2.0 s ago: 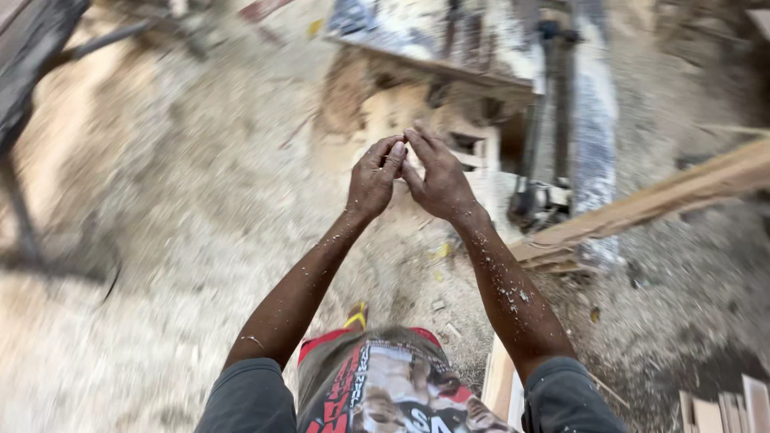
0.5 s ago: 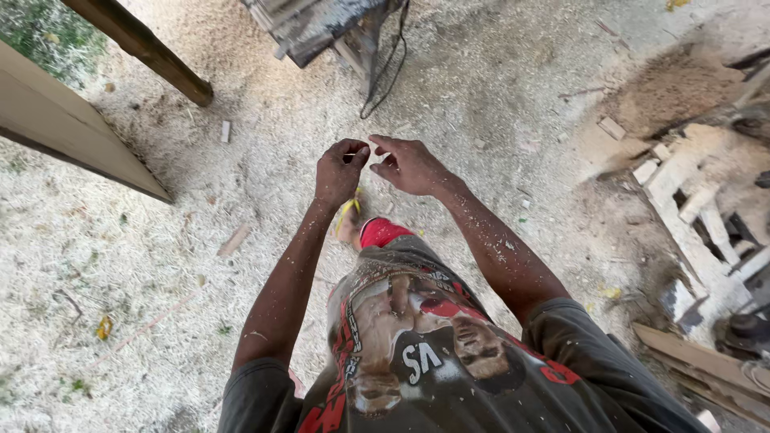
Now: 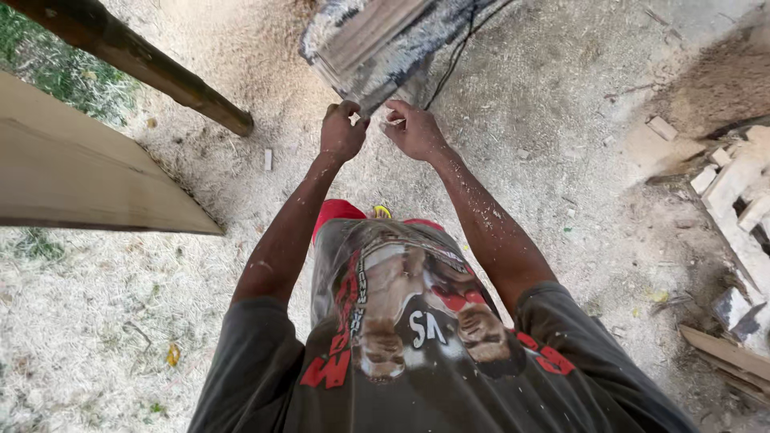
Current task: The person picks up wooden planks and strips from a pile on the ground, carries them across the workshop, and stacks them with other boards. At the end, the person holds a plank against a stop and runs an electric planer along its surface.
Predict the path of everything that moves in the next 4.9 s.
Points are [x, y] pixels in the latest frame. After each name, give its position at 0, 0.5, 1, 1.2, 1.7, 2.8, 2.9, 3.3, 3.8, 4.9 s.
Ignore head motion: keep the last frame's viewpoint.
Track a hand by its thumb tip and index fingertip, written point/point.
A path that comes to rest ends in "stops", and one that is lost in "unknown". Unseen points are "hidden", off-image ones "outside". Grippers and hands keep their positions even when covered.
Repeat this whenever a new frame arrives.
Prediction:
long brown wooden plank: [373, 30] [381, 10] [385, 26] [388, 28] [406, 28] outside stops
left hand: [368, 118]/[358, 107] [350, 91]/[334, 45] [351, 88]/[337, 45] [355, 79]/[330, 30] [359, 80]/[334, 36] [401, 83]/[403, 47] [417, 95]/[423, 69] [519, 135]/[525, 109] [610, 107]/[610, 81] outside
right hand: [384, 128]/[389, 104] [365, 73]/[380, 57] [363, 79]/[378, 64] [366, 85]/[381, 69] [367, 84]/[386, 74] [406, 76]/[408, 78] [427, 80]/[426, 83] [554, 110]/[545, 118] [634, 78]/[627, 82] outside

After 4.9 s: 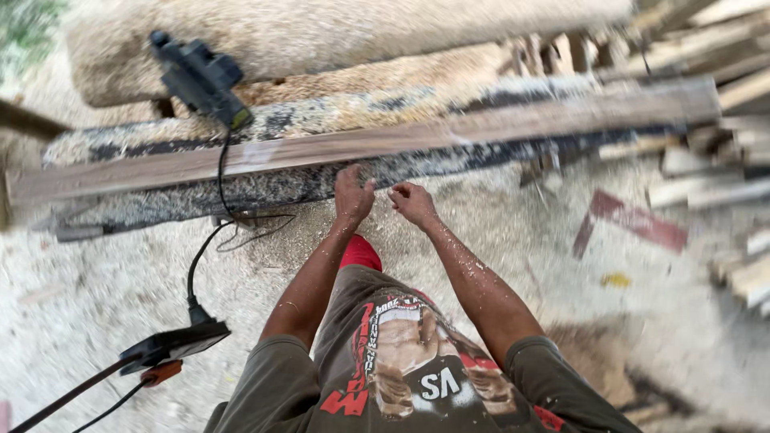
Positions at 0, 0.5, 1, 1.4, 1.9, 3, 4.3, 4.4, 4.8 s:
dark electric hand planer: [201, 79] [200, 80] [208, 88] [281, 91] [529, 104] [660, 107] [731, 73] [737, 72] [754, 69]
long brown wooden plank: [373, 142] [373, 142] [373, 142] [373, 142] [373, 142] [373, 142] [500, 134] [511, 134] [522, 132]
left hand: [372, 178]/[356, 160] [237, 94]/[201, 101] [236, 97]/[220, 104] [299, 82]/[287, 91] [535, 138]/[532, 122] [641, 79]/[625, 90] [632, 101]/[622, 84] [631, 106]/[622, 88] [643, 109]/[637, 81]
right hand: [386, 189]/[389, 188] [308, 122]/[312, 120] [276, 110]/[280, 112] [301, 61]/[303, 71] [528, 91]/[521, 96] [675, 109]/[669, 101] [746, 57]/[733, 72] [754, 58]/[741, 72] [769, 61]/[758, 73]

